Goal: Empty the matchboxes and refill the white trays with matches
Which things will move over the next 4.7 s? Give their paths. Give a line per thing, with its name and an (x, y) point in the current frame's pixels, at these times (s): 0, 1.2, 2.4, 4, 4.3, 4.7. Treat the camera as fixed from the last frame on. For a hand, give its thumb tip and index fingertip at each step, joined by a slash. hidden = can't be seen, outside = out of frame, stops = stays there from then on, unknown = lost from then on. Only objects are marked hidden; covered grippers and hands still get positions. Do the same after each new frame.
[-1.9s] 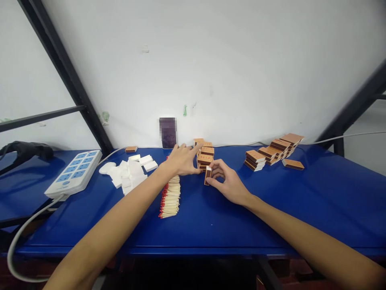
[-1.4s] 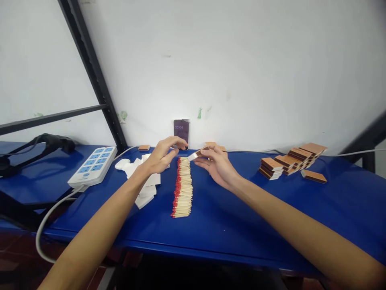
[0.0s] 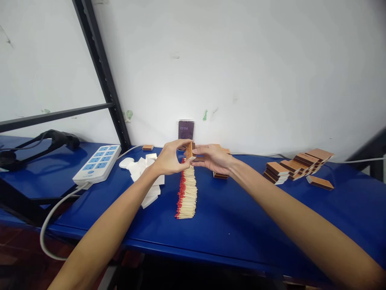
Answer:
brown matchbox sleeve: (189, 151) (190, 152) (200, 156) (224, 156) stops
white matchbox tray: hidden (184, 153) (187, 157) (143, 160) hidden hidden
brown matchbox sleeve: (277, 168) (277, 168) (277, 168) (277, 168) (274, 166) (219, 137)
left hand: (190, 160)/(195, 143) (184, 155)/(187, 154) (182, 158)/(184, 157) (149, 162)/(150, 157) (152, 150)/(155, 152) (179, 127)/(179, 130)
right hand: (192, 152)/(190, 152) (193, 154)/(187, 151) (204, 157)/(199, 154) unknown

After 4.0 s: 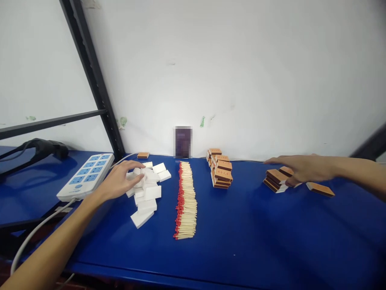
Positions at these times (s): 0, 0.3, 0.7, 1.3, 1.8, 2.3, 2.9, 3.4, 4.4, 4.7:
brown matchbox sleeve: (277, 176) (276, 175) (217, 146) (189, 145) (189, 151) (186, 159) (186, 162) (193, 165) (223, 155) (224, 156)
white matchbox tray: hidden hidden hidden (183, 146) (182, 154) (182, 160) (181, 163) (184, 165) (182, 157) (160, 165)
left hand: (145, 174)/(146, 168) (147, 162)/(152, 163) (177, 136)/(176, 139) (184, 147)/(185, 149) (186, 147)/(185, 152) (183, 162)/(184, 160) (183, 165)/(185, 160) (181, 168)/(186, 161) (179, 160)/(182, 152) (156, 168)/(161, 160)

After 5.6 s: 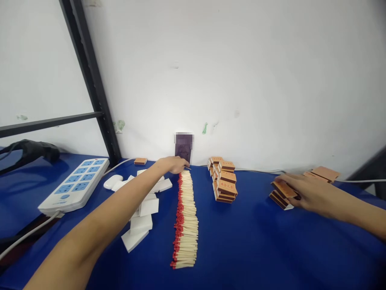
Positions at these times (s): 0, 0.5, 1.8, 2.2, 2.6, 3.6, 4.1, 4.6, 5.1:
brown matchbox sleeve: (284, 188) (272, 184) (194, 166) (192, 182) (195, 188) (229, 171) (230, 175) stops
white matchbox tray: hidden hidden (187, 164) (185, 179) (184, 187) (187, 184) (181, 175) (170, 177) (156, 180)
left hand: (183, 169)/(189, 168) (184, 171)/(183, 174) (190, 161)/(183, 170) (187, 184)/(183, 180) (180, 193)/(179, 185) (184, 190)/(179, 182) (175, 180)/(173, 173) unknown
right hand: (286, 194)/(275, 184) (274, 192)/(259, 178) (201, 161)/(197, 160) (195, 189)/(190, 175) (198, 195)/(193, 184) (232, 174)/(230, 168) (268, 188)/(257, 178) (278, 206)/(268, 190) (279, 202)/(272, 192)

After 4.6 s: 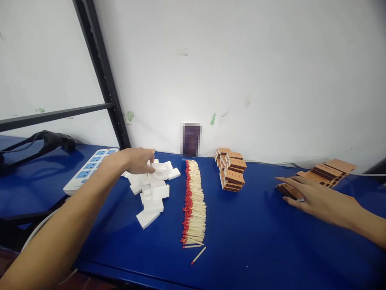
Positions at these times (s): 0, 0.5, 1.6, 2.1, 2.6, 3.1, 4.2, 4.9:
white matchbox tray: (179, 165) (166, 167) hidden hidden hidden hidden hidden hidden
brown matchbox sleeve: (290, 190) (291, 188) (233, 187) (206, 179) (204, 168) (193, 174) (206, 170) (200, 183)
white matchbox tray: hidden hidden hidden (199, 184) (197, 174) hidden (196, 170) (191, 182)
brown matchbox sleeve: (288, 195) (288, 193) hidden hidden hidden hidden (238, 204) (238, 204)
right hand: (285, 195)/(275, 181) (287, 192)/(279, 183) (228, 195)/(221, 183) (209, 170)/(211, 175) (207, 162)/(212, 164) (200, 168)/(199, 163) (211, 169)/(212, 171) (207, 189)/(200, 178)

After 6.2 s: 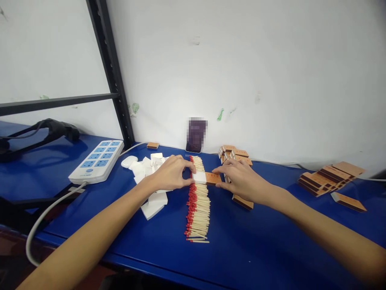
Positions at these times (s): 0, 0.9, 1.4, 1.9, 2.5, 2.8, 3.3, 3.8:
brown matchbox sleeve: (213, 178) (237, 146) (242, 150) stops
white matchbox tray: (200, 177) (200, 177) (200, 175) (192, 161) (151, 164) hidden hidden hidden
brown matchbox sleeve: (243, 201) (243, 201) (243, 201) (243, 201) (244, 197) (247, 200) (237, 198) (217, 190)
white matchbox tray: hidden hidden hidden hidden hidden (234, 196) (223, 195) (205, 189)
left hand: (194, 179)/(195, 176) (193, 179)/(194, 175) (194, 178)/(194, 174) (184, 166)/(187, 160) (160, 167)/(160, 162) (161, 157)/(161, 160) (182, 188)/(187, 189) (195, 183)/(207, 175)
right hand: (217, 183)/(212, 174) (239, 153)/(237, 147) (246, 152)/(243, 149) (255, 193)/(252, 189) (241, 201)/(237, 189) (240, 203)/(237, 194) (234, 203)/(228, 190) (218, 197)/(216, 182)

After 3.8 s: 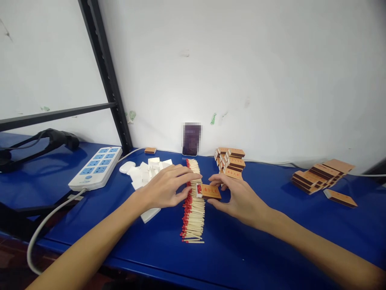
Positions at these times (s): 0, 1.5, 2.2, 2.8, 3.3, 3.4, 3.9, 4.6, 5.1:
brown matchbox sleeve: (210, 192) (203, 189) (214, 192) (221, 195) (225, 199) (228, 200) stops
white matchbox tray: (200, 191) (192, 188) (194, 189) (195, 188) (196, 181) (195, 175) (188, 258) (194, 261) (193, 263)
left hand: (190, 186)/(200, 178) (191, 195)/(193, 183) (188, 194)/(190, 183) (190, 193)/(191, 181) (189, 187)/(190, 176) (187, 182)/(188, 171) (179, 250)/(180, 255) (180, 243)/(174, 260) (180, 248)/(182, 240)
right hand: (212, 199)/(210, 184) (205, 196)/(199, 184) (218, 198)/(211, 184) (226, 201)/(220, 190) (230, 205)/(224, 194) (232, 206)/(227, 195) (224, 245)/(217, 237) (209, 245)/(214, 251) (210, 246)/(209, 248)

